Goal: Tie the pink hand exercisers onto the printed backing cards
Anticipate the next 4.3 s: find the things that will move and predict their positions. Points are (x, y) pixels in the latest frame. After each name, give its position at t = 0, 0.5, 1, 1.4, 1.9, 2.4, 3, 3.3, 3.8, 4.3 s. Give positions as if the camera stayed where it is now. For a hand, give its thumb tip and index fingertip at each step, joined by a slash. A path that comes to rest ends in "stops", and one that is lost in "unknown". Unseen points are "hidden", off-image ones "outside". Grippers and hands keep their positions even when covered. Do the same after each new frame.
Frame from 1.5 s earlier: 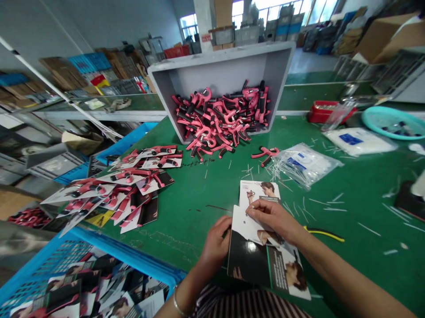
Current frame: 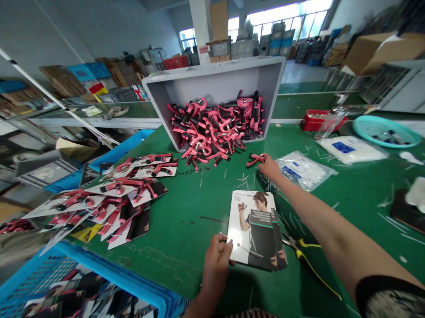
pink hand exerciser: (256, 159) (247, 213) (251, 231) (253, 230) (255, 228) (254, 228) (253, 229) (251, 229) (248, 222) (246, 228)
white zip tie: (250, 252) (253, 253) (257, 255) (260, 256) (260, 256) (260, 256) (260, 256) (260, 256) (251, 254) (242, 251)
left hand: (233, 241)/(230, 243) (223, 223)/(223, 209) (242, 216)/(251, 215) (251, 216)/(254, 217) (255, 221)/(258, 222) (254, 221)/(257, 221) (254, 227)/(258, 227) (249, 216)/(249, 221) (254, 245)/(256, 250) (235, 252)/(232, 244)
right hand: (260, 164)/(263, 159) (262, 228)/(255, 221) (261, 245)/(257, 244) (258, 231)/(256, 235) (258, 230)/(256, 233) (259, 231)/(256, 234) (257, 229)/(256, 234) (255, 228)/(254, 226) (253, 223)/(253, 223) (251, 259)/(248, 257)

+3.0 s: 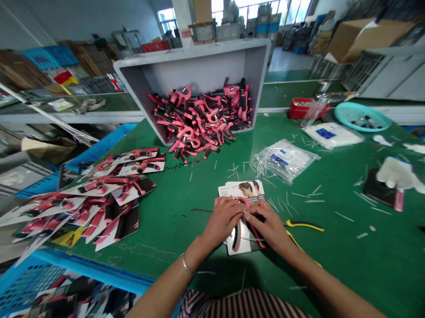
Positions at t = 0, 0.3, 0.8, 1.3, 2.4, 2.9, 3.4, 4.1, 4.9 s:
printed backing card: (242, 221) (242, 221) (239, 216) (239, 216) (240, 214) (240, 214) (240, 214) (241, 216) (231, 221)
pink hand exerciser: (242, 216) (240, 216) (237, 210) (235, 216) (236, 214) (235, 215) (234, 214) (238, 214) (231, 223)
yellow-handled cutting pliers: (295, 230) (295, 230) (295, 230) (295, 230) (295, 230) (295, 230) (295, 230) (295, 230) (266, 259)
white zip tie: (250, 239) (250, 239) (242, 238) (233, 237) (234, 234) (232, 234) (234, 235) (237, 234) hidden
left hand: (244, 213)/(248, 213) (238, 204)/(239, 208) (244, 230)/(247, 235) (227, 239)/(223, 231) (230, 234)/(232, 235) (230, 235)/(235, 237) (231, 238)/(231, 243) (221, 233)/(221, 229) (219, 228)/(217, 218)
right hand: (247, 215)/(246, 219) (245, 215)/(244, 213) (243, 210)/(243, 210) (242, 243)/(239, 242) (240, 233)/(238, 235) (236, 235)/(237, 236) (235, 238)/(235, 235) (256, 230)/(254, 232) (279, 274)/(261, 264)

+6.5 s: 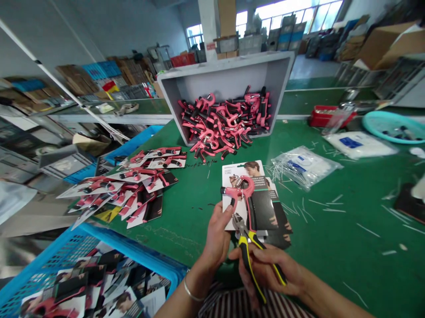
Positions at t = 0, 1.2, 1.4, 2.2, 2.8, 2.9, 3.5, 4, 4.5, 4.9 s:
yellow-handled cutting pliers: (251, 247) (323, 226) stops
printed backing card: hidden (265, 214) (266, 213) (252, 209) (240, 214) (240, 212) (242, 204) (245, 216) stops
white zip tie: hidden hidden hidden (287, 181) (262, 188) (259, 190) (255, 193) (254, 200) (247, 207) (244, 207)
left hand: (230, 207)/(233, 201) (254, 200)/(245, 191) (261, 208)/(249, 193) (245, 199)/(239, 190) (234, 203)/(231, 197) (234, 202)/(231, 197) (229, 191)/(232, 191) (241, 212)/(241, 214) (227, 226)/(239, 218) (239, 216)/(242, 216)
right hand: (254, 252)/(238, 258) (318, 206)/(312, 202) (293, 180)/(290, 182) (292, 186)/(293, 192) (257, 192)/(257, 196) (254, 194)/(254, 198) (249, 197)/(248, 199) (250, 204)/(248, 204) (253, 206)/(250, 208) (251, 208)/(247, 208)

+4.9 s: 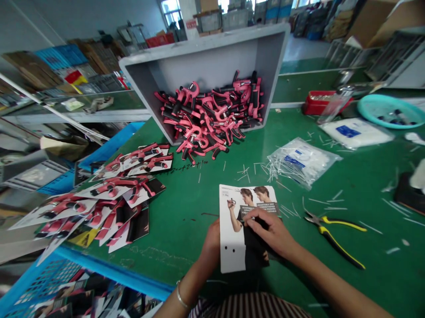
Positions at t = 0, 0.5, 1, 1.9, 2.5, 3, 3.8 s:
printed backing card: (242, 228) (239, 223) (236, 221) (237, 220) (240, 221) (237, 211) (257, 234)
white zip tie: hidden hidden hidden hidden hidden (281, 162) (270, 217)
left hand: (237, 230)/(241, 230) (231, 222)/(231, 214) (230, 225)/(228, 217) (233, 227)/(235, 221) (234, 217)/(230, 208) (221, 215)/(220, 206) (239, 223)/(239, 210)
right hand: (251, 222)/(246, 222) (249, 226)/(242, 224) (247, 225)/(241, 222) (250, 222)/(242, 221) (276, 196)/(273, 195) (284, 162)/(285, 163) (268, 218)/(265, 214)

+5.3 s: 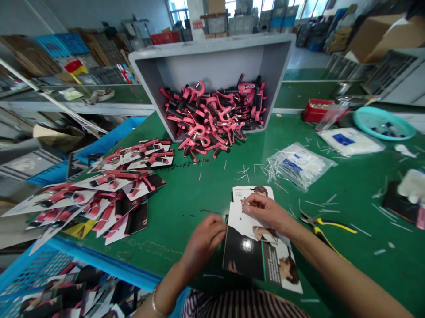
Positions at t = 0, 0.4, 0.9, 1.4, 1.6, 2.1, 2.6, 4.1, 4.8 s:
printed backing card: (259, 249) (253, 252) (255, 255) (251, 255) (241, 212) (254, 220) (249, 223) stops
pink hand exerciser: hidden hidden hidden hidden hidden (216, 147) (234, 187) (252, 220) (251, 219)
white zip tie: hidden hidden hidden hidden (240, 218) (253, 229) hidden hidden hidden
white zip tie: (244, 208) (240, 216) (240, 220) (238, 229) (234, 234) (255, 242) (258, 249) stops
left hand: (227, 233)/(234, 233) (233, 227)/(239, 227) (236, 231)/(236, 225) (228, 216)/(224, 213) (222, 214)/(215, 211) (233, 238)/(231, 232) (227, 199)/(225, 184) (253, 214)/(256, 215) (254, 216)/(253, 219)
right hand: (245, 208)/(245, 209) (245, 215)/(240, 218) (244, 223)/(240, 222) (241, 224)/(241, 225) (254, 176)/(249, 175) (212, 156)/(213, 154) (249, 208)/(248, 210) (255, 223)/(251, 228) (254, 220)/(252, 224)

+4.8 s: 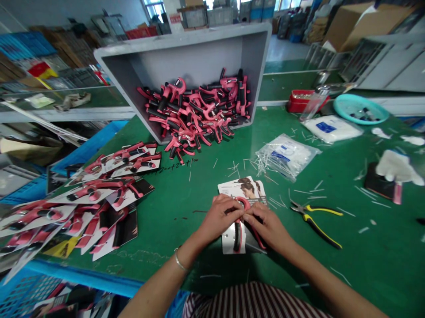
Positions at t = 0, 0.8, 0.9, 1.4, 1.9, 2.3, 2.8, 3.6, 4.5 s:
printed backing card: (242, 220) (240, 216) (241, 216) (243, 214) (243, 214) (243, 214) (243, 214) (243, 214) (133, 163)
pink hand exerciser: (242, 216) (237, 214) (238, 214) (238, 213) (241, 213) (243, 214) (243, 213) (243, 214) (131, 163)
white zip tie: (254, 247) (242, 241) (240, 240) (233, 236) (237, 235) (242, 236) (243, 235) (240, 237) hidden
left hand: (245, 212)/(245, 215) (232, 236)/(223, 224) (229, 233)/(223, 230) (220, 232)/(226, 233) (234, 238)/(236, 232) (237, 236)/(239, 234) (241, 238)/(242, 237) (235, 236)/(238, 244) (158, 197)/(134, 184)
right hand: (245, 216)/(244, 220) (243, 235)/(240, 233) (236, 240)/(237, 238) (240, 238)/(237, 240) (244, 235)/(246, 239) (249, 237)/(249, 241) (247, 237)/(248, 240) (244, 239)/(246, 243) (280, 172)/(275, 173)

